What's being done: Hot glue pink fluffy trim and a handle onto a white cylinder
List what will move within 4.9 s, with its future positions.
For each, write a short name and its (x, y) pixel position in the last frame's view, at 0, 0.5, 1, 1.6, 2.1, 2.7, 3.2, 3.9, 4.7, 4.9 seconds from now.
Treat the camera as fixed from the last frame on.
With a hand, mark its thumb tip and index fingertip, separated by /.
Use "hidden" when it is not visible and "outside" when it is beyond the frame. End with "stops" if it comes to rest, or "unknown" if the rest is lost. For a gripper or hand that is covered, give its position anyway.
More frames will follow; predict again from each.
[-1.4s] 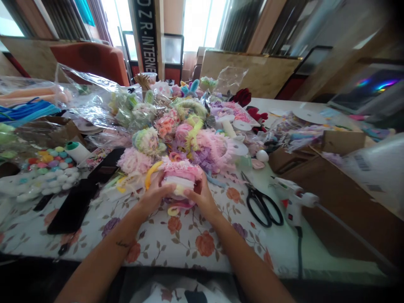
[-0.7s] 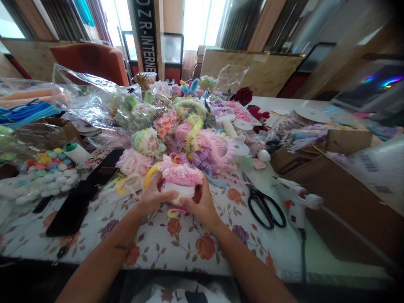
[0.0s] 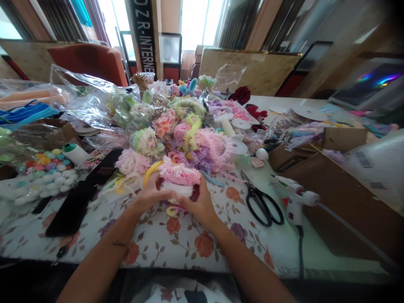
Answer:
left hand: (176, 193)/(176, 173) (176, 187)/(177, 173) (183, 196)/(179, 180) (175, 184)/(175, 184) (176, 187)/(175, 187) (173, 185)/(175, 181) (176, 187)/(176, 184) (175, 188)/(172, 188) (177, 189)/(177, 187) (176, 190)/(177, 187)
right hand: (177, 195)/(190, 170) (180, 192)/(189, 172) (189, 181)/(189, 170) (189, 180)/(188, 172) (188, 181)/(188, 173) (190, 178)/(182, 174) (188, 182)/(186, 172) (186, 185)/(190, 173) (186, 185)/(194, 172) (185, 185)/(194, 171)

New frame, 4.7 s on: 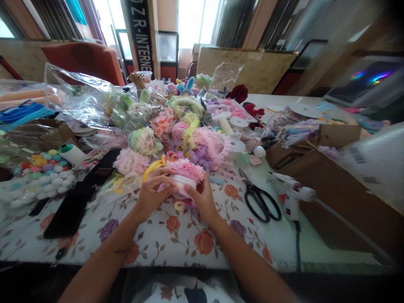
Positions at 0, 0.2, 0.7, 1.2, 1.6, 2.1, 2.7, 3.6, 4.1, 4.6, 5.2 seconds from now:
white cylinder with pink fluffy trim and pastel handle: (184, 179) (185, 180) (184, 180) (185, 180) (183, 179) (183, 181) (183, 180) (184, 180) (192, 180) (186, 185) (190, 193)
left hand: (176, 188)/(176, 186) (175, 189)/(176, 185) (175, 189)/(173, 186) (173, 187)/(172, 188) (172, 187)/(171, 184) (174, 184)/(172, 187) (175, 185)/(173, 184) (176, 186)/(176, 182) (157, 168)/(158, 171) (172, 199)/(170, 169) (168, 177)/(170, 176)
right hand: (185, 183)/(192, 170) (184, 184)/(192, 170) (184, 184)/(192, 172) (185, 185)/(191, 172) (187, 183)/(191, 172) (185, 184)/(191, 172) (185, 182)/(190, 172) (181, 187)/(195, 171) (200, 190)/(211, 168) (185, 203)/(203, 175) (190, 213)/(203, 178)

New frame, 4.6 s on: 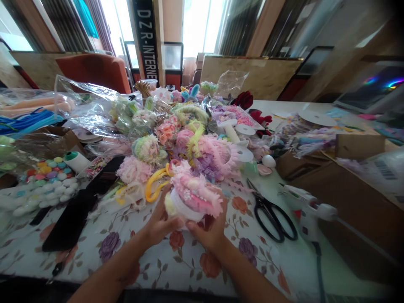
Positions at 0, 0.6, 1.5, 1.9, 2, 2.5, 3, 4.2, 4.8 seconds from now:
white cylinder with pink fluffy trim and pastel handle: (191, 199) (195, 208) (191, 191) (190, 190) (191, 188) (187, 192) (184, 194) (191, 184) (183, 191)
left hand: (176, 215)/(175, 180) (172, 189)/(174, 187) (172, 189)/(177, 183) (168, 183)/(173, 183) (171, 188)/(173, 180) (178, 195)/(176, 192) (176, 193)/(175, 191) (181, 197)/(174, 173) (175, 194)/(178, 180)
right hand: (190, 219)/(210, 188) (195, 231)/(209, 191) (198, 199)/(203, 181) (204, 192)/(201, 182) (203, 191)/(203, 180) (191, 193)/(195, 185) (194, 190)/(190, 182) (194, 195)/(203, 179) (182, 206)/(195, 185)

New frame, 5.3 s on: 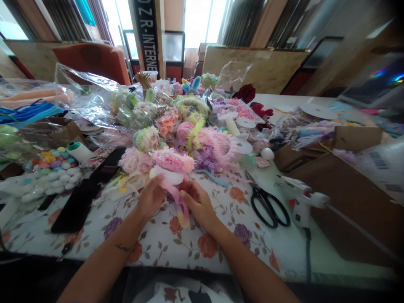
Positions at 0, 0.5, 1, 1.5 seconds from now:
white cylinder with pink fluffy trim and pastel handle: (170, 171) (174, 173) (178, 175) (179, 179)
left hand: (164, 173)/(165, 163) (171, 176)/(166, 161) (171, 177)/(176, 170) (175, 199)/(180, 173)
right hand: (181, 191)/(181, 189) (183, 191)/(182, 195) (186, 188)/(187, 195) (185, 201)/(185, 204)

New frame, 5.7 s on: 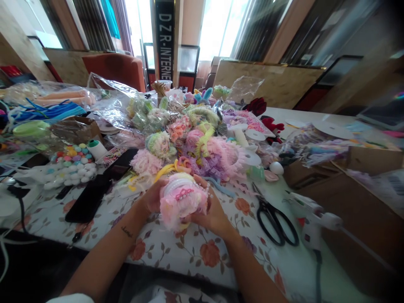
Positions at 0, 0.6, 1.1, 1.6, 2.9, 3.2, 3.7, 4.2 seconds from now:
white cylinder with pink fluffy trim and pastel handle: (183, 196) (182, 180) (187, 182) (184, 179) (185, 182) (187, 181) (184, 182) (183, 179)
left hand: (168, 181)/(183, 178) (172, 178)/(174, 166) (184, 193)/(178, 173) (187, 192)/(171, 173) (177, 181)/(180, 174) (179, 183)/(188, 177) (180, 183)/(186, 179) (184, 185)/(180, 167)
right hand: (186, 217)/(194, 176) (192, 197)/(202, 173) (189, 196)/(201, 173) (190, 196)/(193, 194) (191, 196)/(198, 193) (197, 192)/(203, 189) (196, 192)/(199, 192) (197, 192)/(197, 196)

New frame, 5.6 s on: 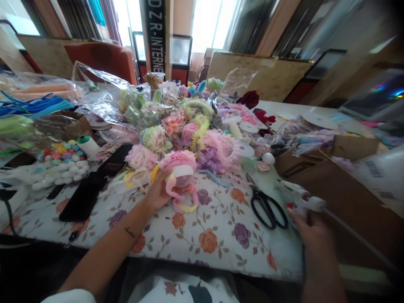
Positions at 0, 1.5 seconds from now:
white hot glue gun: (302, 201) (205, 198)
left hand: (173, 167)/(181, 164) (168, 166)/(161, 175)
right hand: (286, 206)/(299, 211) (195, 205)/(192, 207)

